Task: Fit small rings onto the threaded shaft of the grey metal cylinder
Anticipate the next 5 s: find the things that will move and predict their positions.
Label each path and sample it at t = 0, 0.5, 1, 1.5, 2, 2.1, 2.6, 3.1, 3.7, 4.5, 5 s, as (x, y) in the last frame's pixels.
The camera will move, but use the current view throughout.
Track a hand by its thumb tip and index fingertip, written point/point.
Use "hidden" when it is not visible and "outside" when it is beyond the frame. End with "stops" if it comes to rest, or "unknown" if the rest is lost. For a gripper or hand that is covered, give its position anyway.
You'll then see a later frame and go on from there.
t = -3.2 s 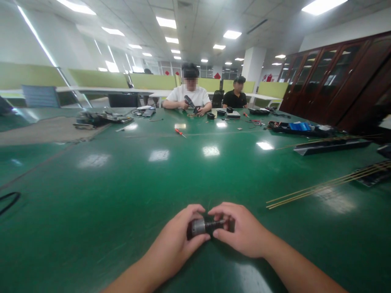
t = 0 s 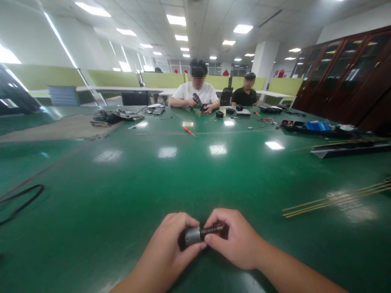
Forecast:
grey metal cylinder with threaded shaft: (194, 235) (194, 237) (194, 234) (193, 233) (193, 233) (192, 232) (192, 230) (192, 228) stops
left hand: (199, 242)/(198, 231) (200, 242)/(199, 232) (200, 241)/(198, 231) (199, 240)/(198, 230) (199, 240)/(198, 229) (200, 239)/(197, 228) (199, 237)/(197, 225) (198, 234)/(196, 223) (197, 234)/(195, 223) (196, 231)/(195, 222) (197, 230)/(195, 222)
right hand: (209, 241)/(206, 237) (209, 240)/(208, 236) (209, 239)/(208, 235) (208, 238)/(209, 235) (208, 237)/(211, 234) (208, 237)/(211, 234) (209, 234)/(212, 232) (210, 232)/(213, 230) (211, 230)/(213, 229) stops

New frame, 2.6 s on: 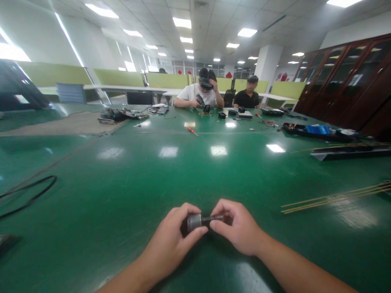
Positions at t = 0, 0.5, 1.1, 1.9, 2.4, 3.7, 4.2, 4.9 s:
grey metal cylinder with threaded shaft: (195, 221) (195, 219) (195, 219) (193, 218) (194, 217) (192, 215) stops
left hand: (202, 227)/(200, 217) (201, 225)/(199, 215) (200, 225)/(198, 215) (200, 222)/(198, 214) (200, 221)/(198, 214) (200, 218)/(198, 213) stops

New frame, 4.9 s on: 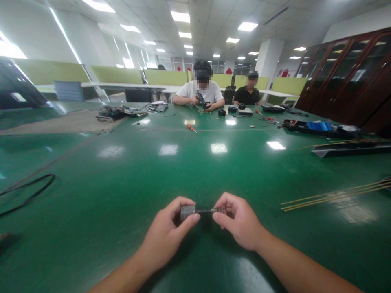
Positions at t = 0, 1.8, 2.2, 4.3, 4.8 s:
grey metal cylinder with threaded shaft: (189, 212) (161, 196) hidden hidden hidden
left hand: (198, 213)/(195, 210) (167, 202)/(157, 194) unknown
right hand: (213, 216)/(217, 214) (214, 212)/(218, 209) (212, 214)/(216, 211) (209, 239)/(202, 233) (209, 242)/(202, 234)

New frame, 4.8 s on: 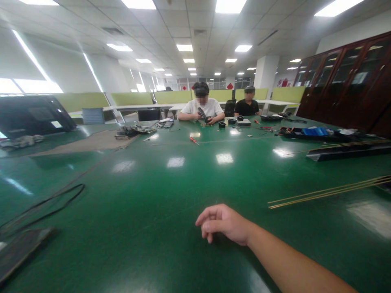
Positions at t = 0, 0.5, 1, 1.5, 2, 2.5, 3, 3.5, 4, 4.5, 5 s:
grey metal cylinder with threaded shaft: hidden (140, 238) (195, 217) stops
right hand: (201, 230)/(198, 227) (200, 234)/(197, 225) (211, 223)/(203, 206) (211, 224)/(204, 216) (208, 221)/(204, 219) (210, 221)/(207, 220) (211, 221)/(207, 220) stops

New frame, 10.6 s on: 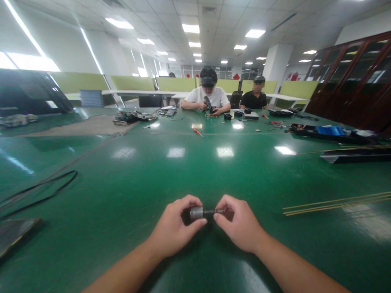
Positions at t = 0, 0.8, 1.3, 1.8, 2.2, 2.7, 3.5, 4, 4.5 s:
grey metal cylinder with threaded shaft: (198, 212) (197, 211) (197, 211) (196, 210) (196, 210) (194, 205) hidden hidden hidden
small metal rings: (220, 211) (221, 208) (223, 208) (221, 207) (221, 206) (238, 191) (232, 193) hidden hidden
left hand: (203, 218)/(202, 210) (203, 217)/(201, 209) (203, 217)/(202, 209) (203, 216)/(202, 206) (203, 217)/(205, 205) (201, 211)/(198, 203) unknown
right hand: (218, 215)/(219, 216) (218, 213)/(219, 214) (218, 210)/(220, 213) (218, 210)/(221, 212) (218, 209)/(221, 211) (240, 183)/(235, 197) (234, 184)/(231, 198) (229, 187)/(229, 202) (214, 277)/(212, 252)

